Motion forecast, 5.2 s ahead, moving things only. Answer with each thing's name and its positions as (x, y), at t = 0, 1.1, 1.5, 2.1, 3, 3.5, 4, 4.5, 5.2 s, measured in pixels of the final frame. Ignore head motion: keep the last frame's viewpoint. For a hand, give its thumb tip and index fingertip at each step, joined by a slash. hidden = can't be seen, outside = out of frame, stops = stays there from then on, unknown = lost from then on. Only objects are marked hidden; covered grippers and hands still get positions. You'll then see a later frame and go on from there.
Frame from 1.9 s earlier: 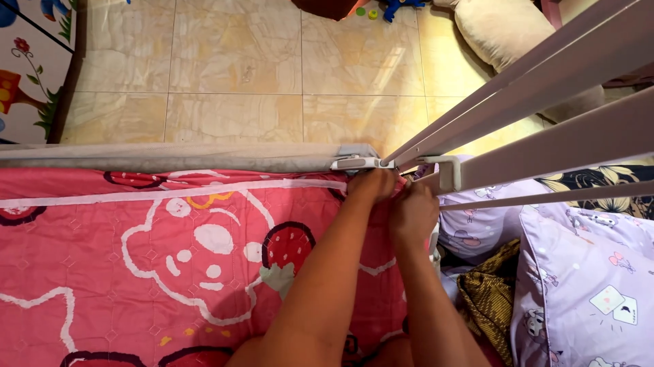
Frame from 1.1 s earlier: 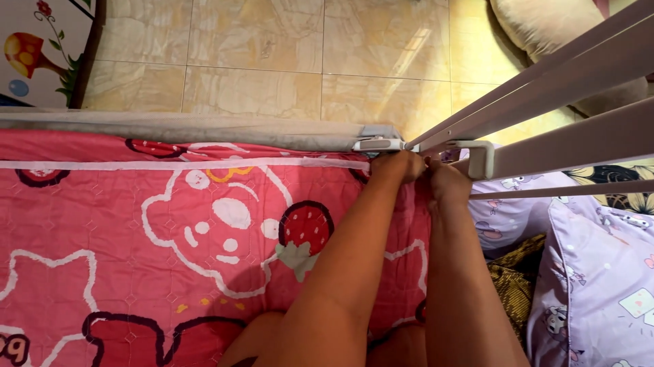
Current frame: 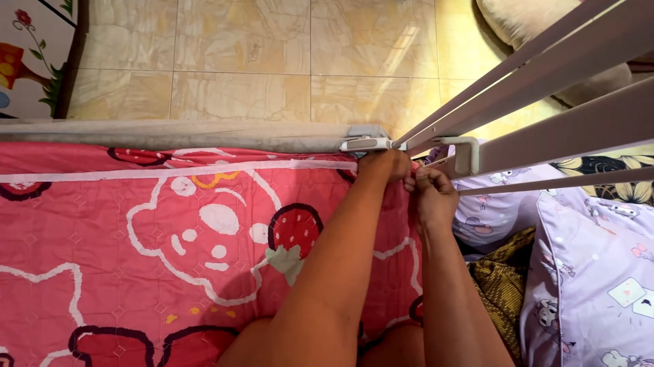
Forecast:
left hand: (405, 160)/(402, 162) (405, 160)/(398, 158) (405, 158)/(397, 156) (414, 164)/(402, 161) (416, 165)/(412, 164) (424, 164)/(404, 171) (410, 159)/(400, 163) (408, 166)/(397, 168) (416, 158)/(399, 163)
right hand: (421, 171)/(418, 171) (420, 162)/(419, 173) (419, 158)/(416, 173) (411, 173)/(416, 181) (422, 167)/(421, 173) stops

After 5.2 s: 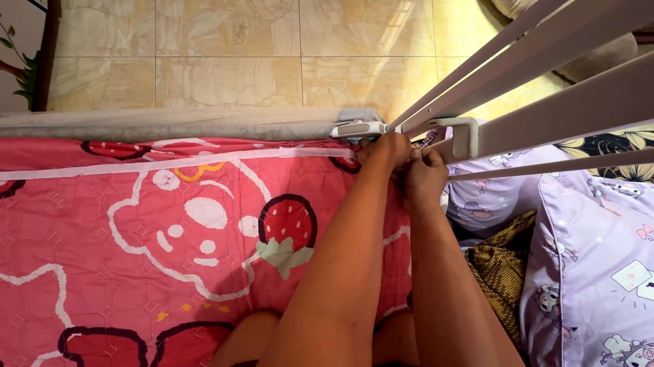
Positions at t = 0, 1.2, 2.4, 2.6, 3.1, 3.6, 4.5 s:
pink strawberry bear bed sheet: (199, 250) (198, 249) outside stops
left hand: (411, 144)/(394, 148) (410, 142)/(397, 147) (95, 122)/(132, 97) outside outside outside outside
right hand: (416, 149)/(412, 154) (414, 148)/(407, 139) (119, 180)/(94, 157) outside outside outside outside

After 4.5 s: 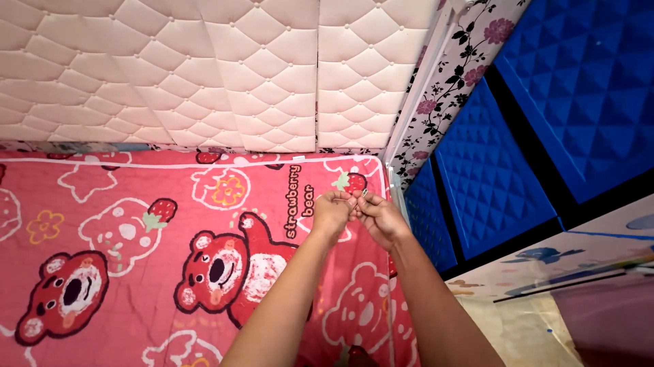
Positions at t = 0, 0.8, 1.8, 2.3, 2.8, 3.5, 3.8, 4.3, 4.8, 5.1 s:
pink strawberry bear bed sheet: (194, 260) (194, 260) (343, 191) (344, 208) (341, 202) (337, 209) (338, 208) (338, 206) (338, 200) (339, 208)
small metal safety pin: (360, 197) (387, 182) (386, 167) hidden hidden hidden hidden hidden hidden hidden
left hand: (354, 198)/(351, 197) (378, 184)/(379, 179) (369, 166)/(373, 165) (375, 179)/(373, 181) (377, 166)/(381, 164) (381, 170)/(383, 166) (381, 167)/(383, 167) (381, 164)/(384, 169) (381, 160)/(384, 159) (381, 165)/(385, 172)
right hand: (361, 199)/(354, 195) (391, 185)/(383, 182) (386, 173)/(388, 171) (377, 166)/(380, 166) (381, 170)/(383, 169) (385, 162)/(385, 164) (379, 163)/(385, 166) (385, 157)/(386, 159) (386, 158)/(386, 161) (383, 158)/(381, 162)

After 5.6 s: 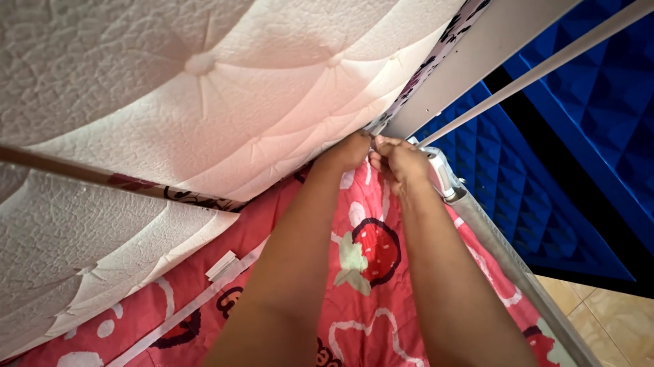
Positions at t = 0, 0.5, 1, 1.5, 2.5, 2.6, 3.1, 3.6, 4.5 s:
pink strawberry bear bed sheet: (363, 285) (361, 287) (365, 293) (368, 294) (370, 294) (367, 295) (370, 296) (371, 298) (370, 357)
left hand: (368, 137)/(371, 143) (373, 139)/(378, 142) (376, 140)/(382, 131) (379, 135)/(370, 121) (381, 137)/(385, 139) (383, 143)/(383, 137) (379, 140)/(380, 141) (381, 141)/(383, 149) (520, 309)/(553, 267)
right hand: (380, 141)/(377, 140) (382, 122)/(382, 133) (383, 121)/(390, 137) (382, 127)/(382, 143) (388, 139)/(386, 139) (388, 141)/(389, 135) (388, 138)/(389, 139) (388, 145)/(383, 136) (544, 309)/(570, 273)

